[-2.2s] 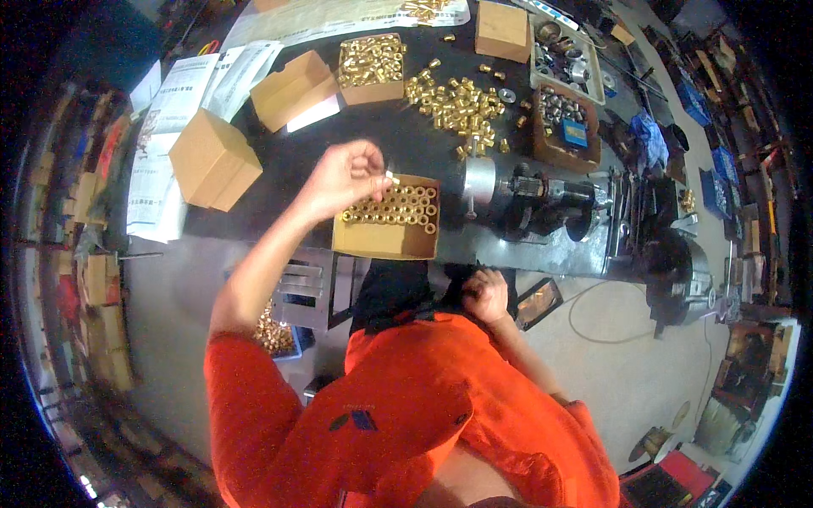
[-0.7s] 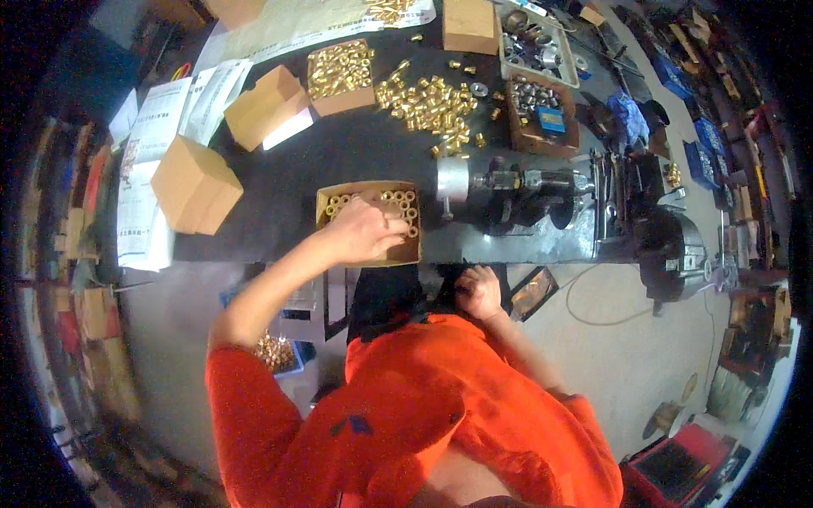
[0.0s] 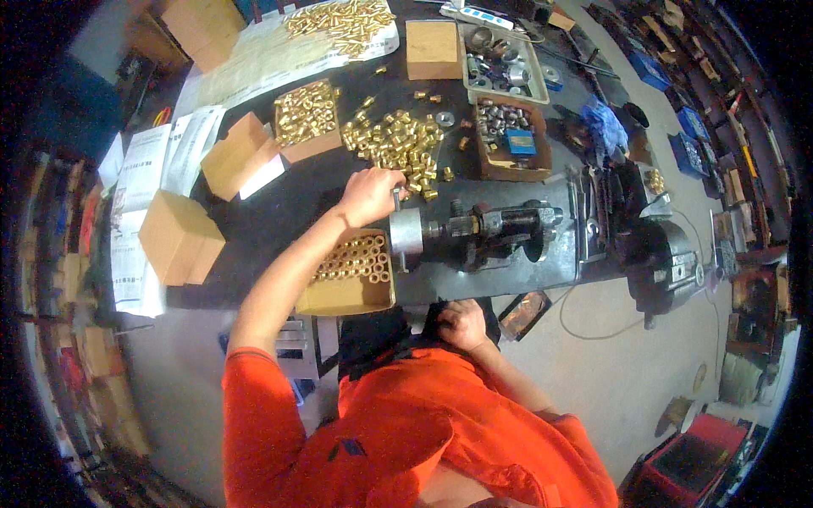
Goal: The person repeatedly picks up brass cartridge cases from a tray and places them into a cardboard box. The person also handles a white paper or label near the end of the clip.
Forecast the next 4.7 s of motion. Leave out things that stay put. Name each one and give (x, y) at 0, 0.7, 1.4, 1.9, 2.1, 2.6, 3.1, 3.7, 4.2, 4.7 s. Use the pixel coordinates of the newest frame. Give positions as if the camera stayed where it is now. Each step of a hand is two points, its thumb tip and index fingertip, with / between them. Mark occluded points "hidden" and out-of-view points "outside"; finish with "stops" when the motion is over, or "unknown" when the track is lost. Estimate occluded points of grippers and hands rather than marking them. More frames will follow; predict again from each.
left hand: (408, 195)/(396, 188) (385, 184)/(389, 185) (380, 185)/(379, 182) (357, 290)/(358, 283) (361, 285)/(362, 279) (353, 287)/(366, 277) (361, 291)/(366, 278) (409, 191)/(403, 181) (408, 189)/(405, 180) (397, 195)/(393, 188)

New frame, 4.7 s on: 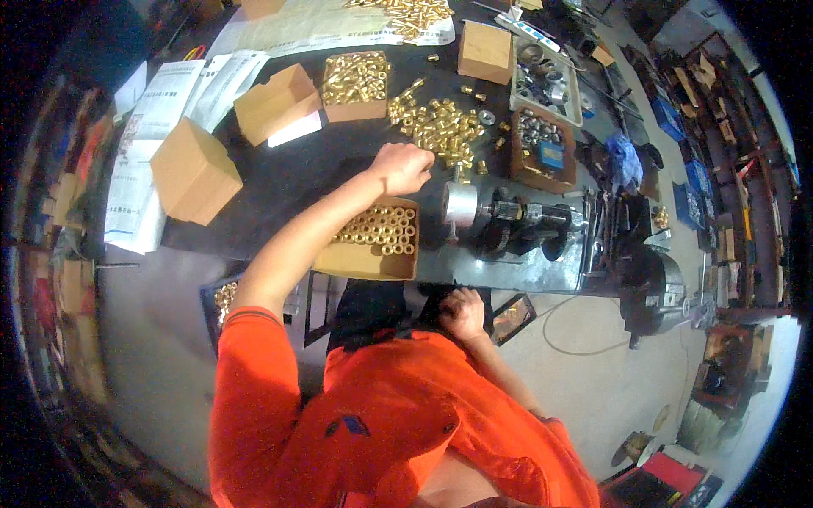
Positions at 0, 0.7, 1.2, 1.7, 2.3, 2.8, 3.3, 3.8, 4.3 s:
left hand: (427, 176)/(423, 169) (363, 246)/(363, 238) (366, 255)/(369, 247) (379, 260)/(369, 252) (382, 259)/(372, 252) (382, 261)/(375, 249) (402, 159)/(406, 151) (413, 150)/(411, 138) (414, 146)/(410, 137)

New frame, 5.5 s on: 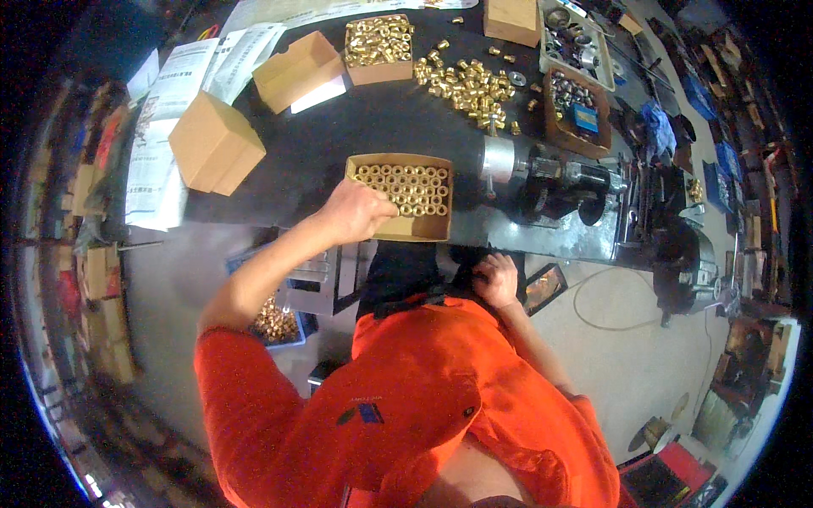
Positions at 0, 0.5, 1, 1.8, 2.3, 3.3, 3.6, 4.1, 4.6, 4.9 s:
left hand: (385, 218)/(388, 215) (381, 216)/(393, 208) (422, 168)/(418, 160) (444, 123)/(442, 117) (444, 123)/(449, 113) (363, 213)/(366, 209) (365, 218)/(366, 218) (367, 215)/(372, 211) (429, 132)/(427, 127) (456, 114)/(457, 105)

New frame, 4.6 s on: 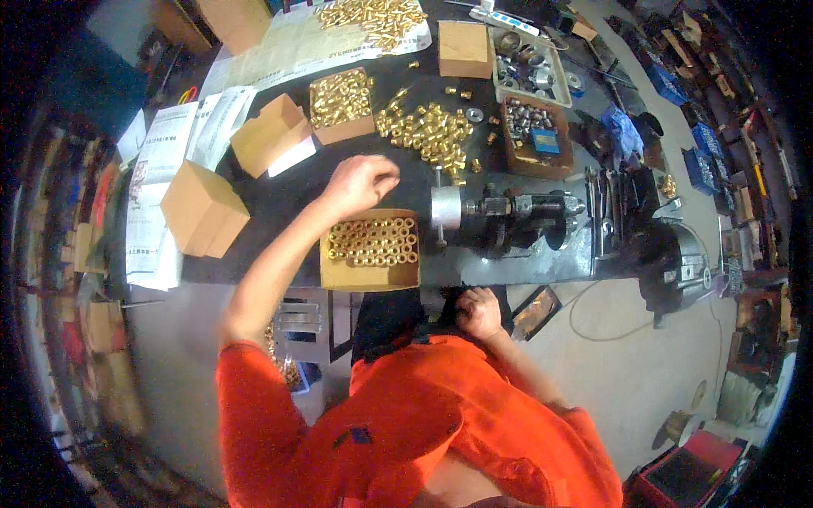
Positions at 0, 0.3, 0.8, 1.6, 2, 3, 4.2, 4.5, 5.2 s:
brass fitting: hidden hidden hidden (345, 244) (349, 259) stops
left hand: (395, 183)/(393, 178) (421, 160)/(421, 151) (425, 159)/(426, 151) (335, 255)/(338, 247) (338, 274)/(339, 269) (339, 267)/(337, 266) (431, 168)/(438, 158) (425, 166)/(427, 159) (329, 273)/(332, 267)

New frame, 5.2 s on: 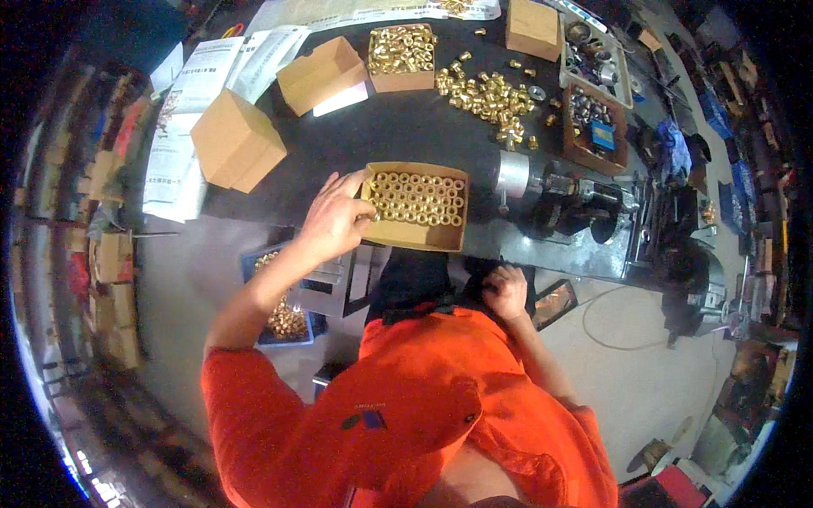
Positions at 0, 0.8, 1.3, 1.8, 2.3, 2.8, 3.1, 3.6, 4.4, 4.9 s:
brass fitting: hidden hidden hidden hidden hidden hidden hidden hidden (369, 170) (363, 225)
left hand: (364, 222)/(369, 217) (367, 223)/(371, 219) (369, 220)/(370, 216) (370, 219)/(371, 217) (371, 222)/(373, 214) (369, 221)/(372, 211) (369, 215)/(373, 197) (490, 148)/(483, 136) (367, 182)/(367, 169) (369, 235)/(363, 225)

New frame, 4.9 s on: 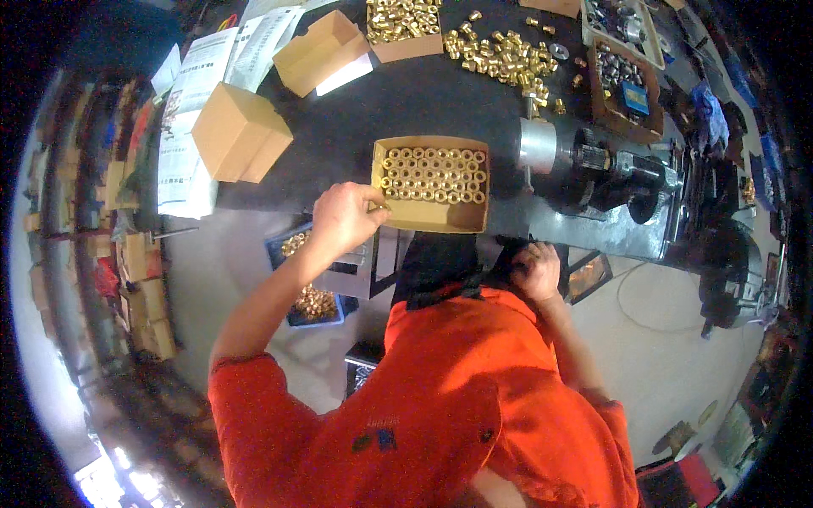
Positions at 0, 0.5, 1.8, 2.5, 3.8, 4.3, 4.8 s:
left hand: (386, 216)/(380, 206) (389, 210)/(377, 201) (385, 210)/(373, 198) (385, 213)/(375, 198) (534, 130)/(530, 123) (507, 125)/(506, 118) (383, 201)/(390, 185)

